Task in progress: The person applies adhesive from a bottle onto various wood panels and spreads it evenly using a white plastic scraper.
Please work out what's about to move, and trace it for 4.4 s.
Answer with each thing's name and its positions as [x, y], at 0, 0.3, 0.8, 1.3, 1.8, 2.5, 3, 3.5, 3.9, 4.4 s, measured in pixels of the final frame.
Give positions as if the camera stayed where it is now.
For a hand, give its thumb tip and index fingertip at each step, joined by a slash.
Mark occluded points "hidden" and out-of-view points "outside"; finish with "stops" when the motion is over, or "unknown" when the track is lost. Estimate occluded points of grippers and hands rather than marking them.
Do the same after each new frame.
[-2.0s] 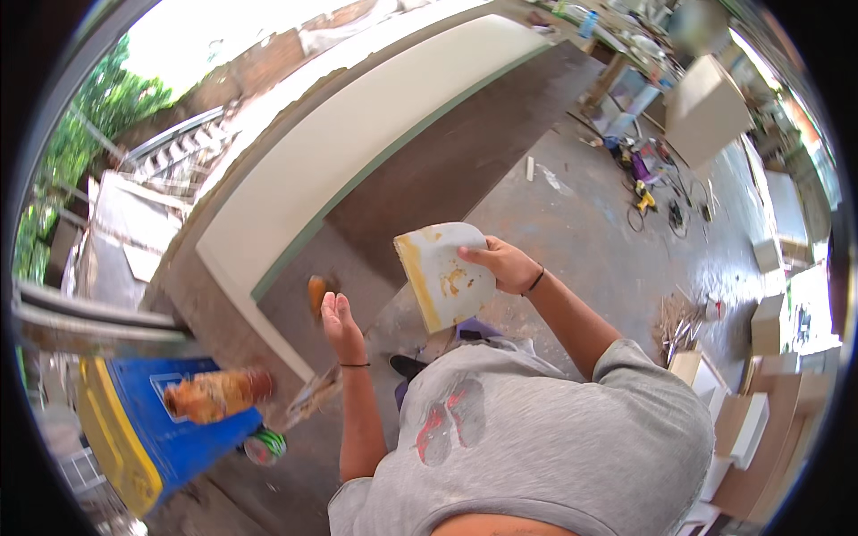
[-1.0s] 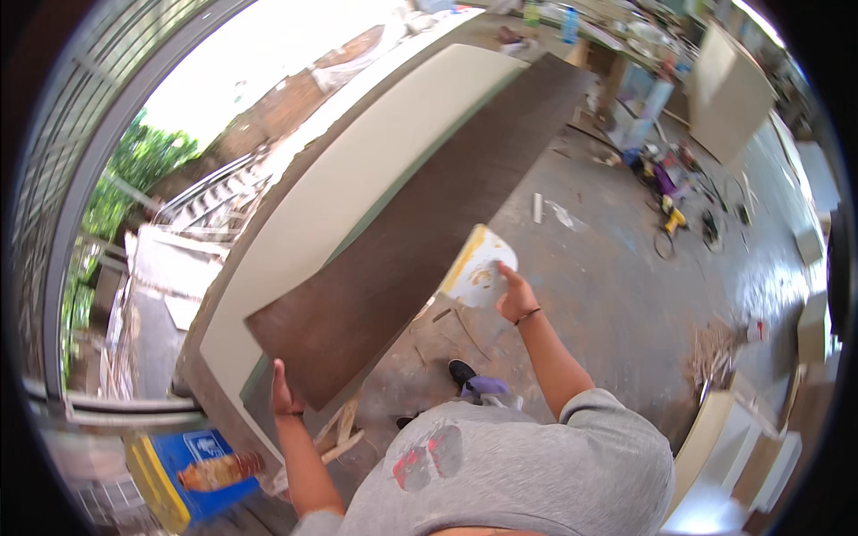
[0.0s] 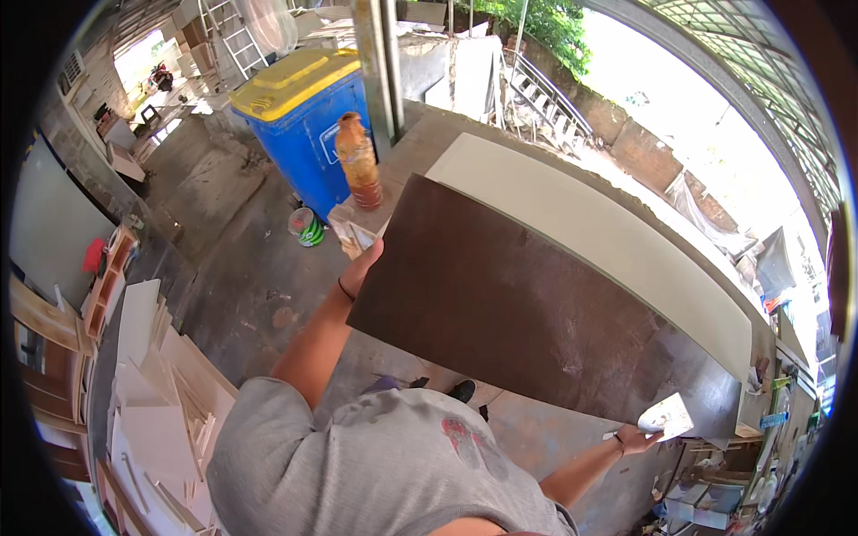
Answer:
white plastic scraper: [666, 418] [675, 429] [627, 315] [158, 252] [135, 422] [165, 418] [193, 378] [307, 352] [545, 360] [601, 357]
long dark brown laminate sheet: [543, 315] [389, 359] [189, 402] [182, 413] [184, 479] [187, 482] [189, 480] [127, 410] stops
left hand: [378, 234]/[418, 233] [260, 276]/[299, 263] [164, 418]/[178, 387] outside outside outside outside [282, 463]/[298, 466] [309, 360]/[310, 365] [381, 230]/[375, 224]
right hand: [662, 434]/[667, 423] [669, 447]/[677, 427] [628, 350]/[634, 292] [161, 262]/[165, 241] [132, 409]/[132, 410] [160, 406]/[160, 409] [199, 370]/[193, 368] [321, 366]/[311, 342] [555, 374]/[553, 356] [605, 369]/[606, 358]

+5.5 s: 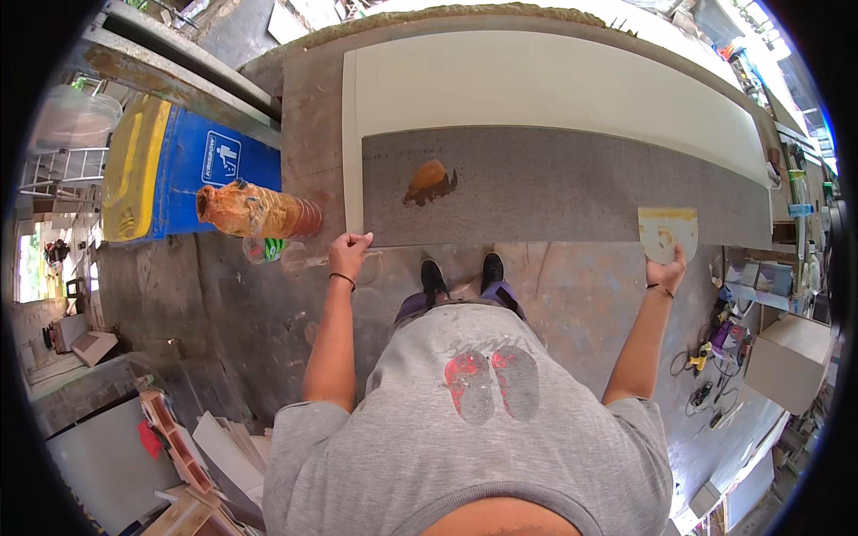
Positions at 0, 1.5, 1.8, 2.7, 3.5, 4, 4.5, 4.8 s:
white plastic scraper: [668, 233] [372, 215] [360, 244] [436, 211] [415, 267] [458, 269] [489, 289] [549, 198]
long grey laminate sheet: [563, 185] [565, 186] [575, 178] [576, 200] stops
left hand: [370, 234]/[366, 243] [380, 259]/[387, 260] [371, 256]/[390, 248] [393, 163]/[388, 156] [420, 173]/[406, 153] [411, 173]/[398, 152] [404, 173]/[391, 151] [398, 171]/[383, 151]
right hand: [676, 243]/[672, 231] [391, 236]/[393, 231] [379, 268]/[377, 254] [441, 232]/[433, 208] [422, 284]/[419, 278] [468, 283]/[462, 278] [514, 293]/[501, 289] [576, 218]/[553, 201]

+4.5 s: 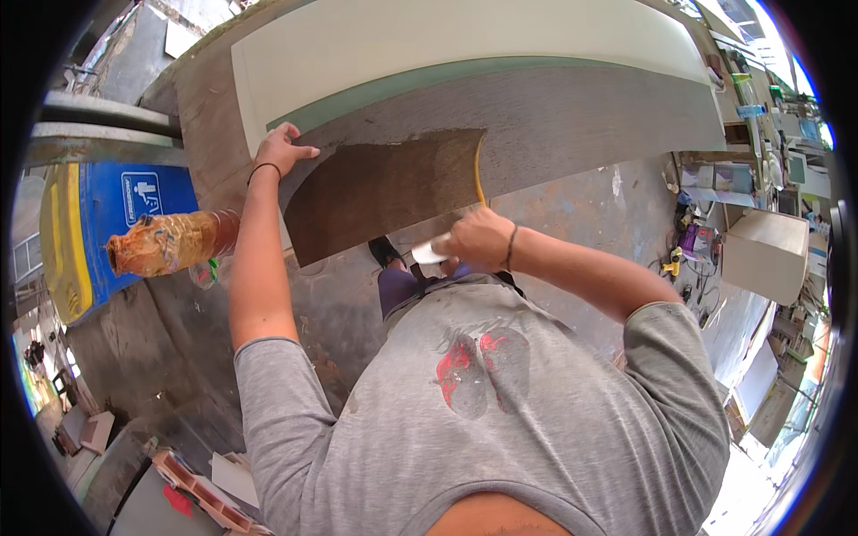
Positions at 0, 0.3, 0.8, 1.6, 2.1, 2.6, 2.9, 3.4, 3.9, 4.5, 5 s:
white plastic scraper: [433, 249] [473, 136] [520, 141] [552, 156] [577, 133] [581, 173] [592, 182] [624, 183] [647, 139] [668, 114] [668, 109]
left hand: [313, 154]/[294, 136] [306, 154]/[286, 139] [298, 158]/[279, 143] [474, 90]/[446, 80] [475, 95]/[446, 81] [472, 95]/[442, 83] [472, 93]/[443, 82] [465, 94]/[439, 81] [441, 101]/[418, 89] [461, 65]/[437, 55] [622, 90]/[598, 58]
right hand: [461, 247]/[446, 246] [508, 149]/[478, 138] [549, 156]/[519, 148] [567, 170]/[557, 163] [592, 140]/[578, 140] [601, 181]/[587, 174] [610, 192]/[592, 186] [645, 180]/[628, 175] [665, 150]/[653, 143] [681, 125]/[669, 114] [679, 123]/[671, 115]

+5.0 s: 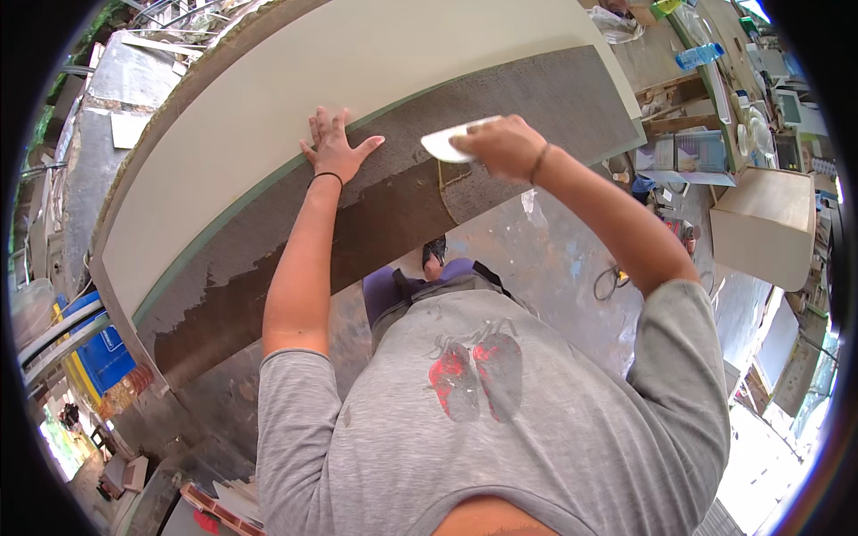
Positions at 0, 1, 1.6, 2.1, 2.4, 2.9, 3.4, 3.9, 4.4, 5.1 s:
white plastic scraper: [454, 141] [495, 182] [526, 209] [542, 234] [526, 262] [499, 309] [471, 352] [500, 343] [516, 343] [519, 317]
orange adhesive bottle: [125, 391] [125, 391] [125, 391] [125, 391] [125, 391] [125, 391] [89, 379] [148, 343] [170, 342] [161, 329]
left hand: [381, 143]/[341, 113] [391, 150]/[343, 110] [396, 142]/[344, 109] [341, 204]/[305, 201] [189, 369]/[183, 389] [116, 367]/[118, 375] [80, 381]/[81, 387] [158, 323]/[133, 260] [195, 338]/[170, 283] [180, 317]/[161, 256]
right hand: [486, 155]/[465, 148] [524, 197]/[496, 191] [543, 229]/[523, 209] [555, 243]/[550, 229] [526, 246]/[526, 239] [497, 298]/[503, 298] [471, 361]/[475, 358] [494, 359]/[495, 359] [513, 352]/[513, 354] [522, 326]/[521, 325]

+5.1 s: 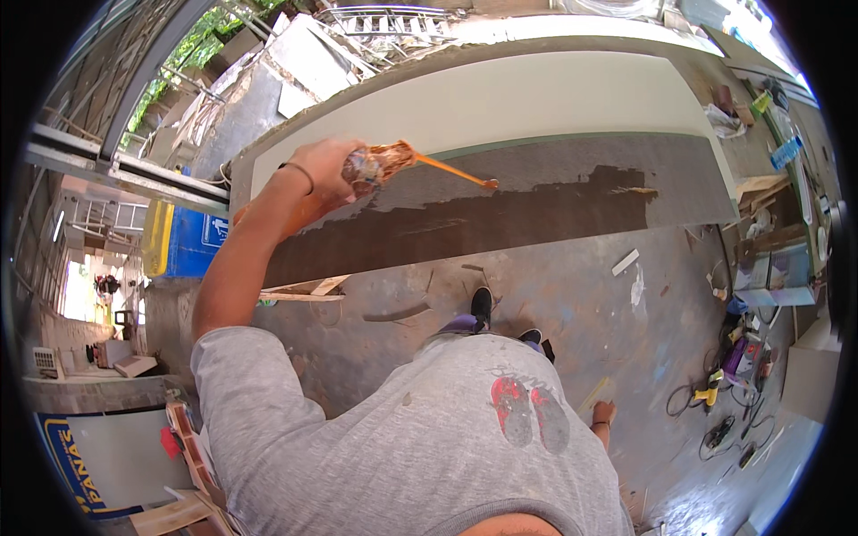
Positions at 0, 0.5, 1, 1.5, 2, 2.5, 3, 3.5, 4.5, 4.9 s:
white plastic scraper: [598, 397] [583, 203] [371, 186] [412, 175] [487, 215] [505, 215] [475, 198] [660, 189] [632, 206] [637, 210]
orange adhesive bottle: [335, 181] [259, 219] [279, 209] [299, 177] [316, 114] [340, 100] [347, 101] stops
left hand: [345, 197]/[361, 146] [277, 242]/[253, 192] [302, 236]/[283, 185] [326, 211]/[308, 153] [344, 119]/[313, 94] [361, 105]/[325, 95] [449, 159]/[397, 134] [452, 173]/[411, 155] [591, 165]/[570, 147] [595, 164]/[570, 147]
right hand: [598, 406]/[597, 406] [587, 231]/[584, 206] [406, 192]/[372, 178] [448, 199]/[408, 168] [514, 233]/[494, 213] [521, 230]/[503, 222] [482, 211]/[476, 213] [672, 202]/[658, 199] [647, 222]/[638, 222] [654, 225]/[638, 211]

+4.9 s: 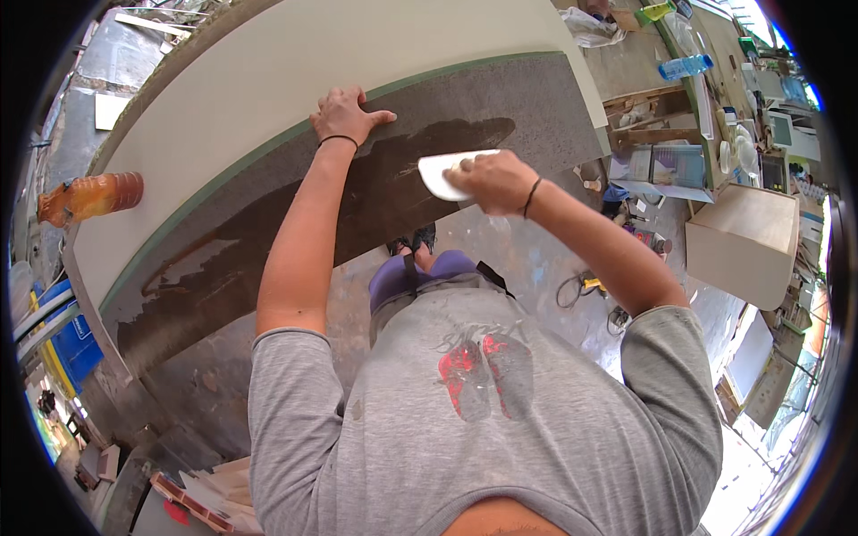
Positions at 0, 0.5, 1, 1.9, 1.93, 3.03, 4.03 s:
white plastic scraper: [453, 174] [497, 137] [540, 152] [543, 111] [543, 109] [589, 161] [620, 110]
left hand: [391, 118]/[357, 103] [393, 115]/[363, 98] [420, 107]/[388, 85] [471, 93]/[438, 72] [471, 93]/[438, 72] [467, 94]/[433, 74] [459, 88]/[431, 74]
right hand: [478, 190]/[455, 175] [531, 151]/[511, 141] [578, 170]/[551, 153] [570, 121]/[556, 116] [568, 123]/[555, 119] [610, 178]/[591, 168] [639, 138]/[625, 112]

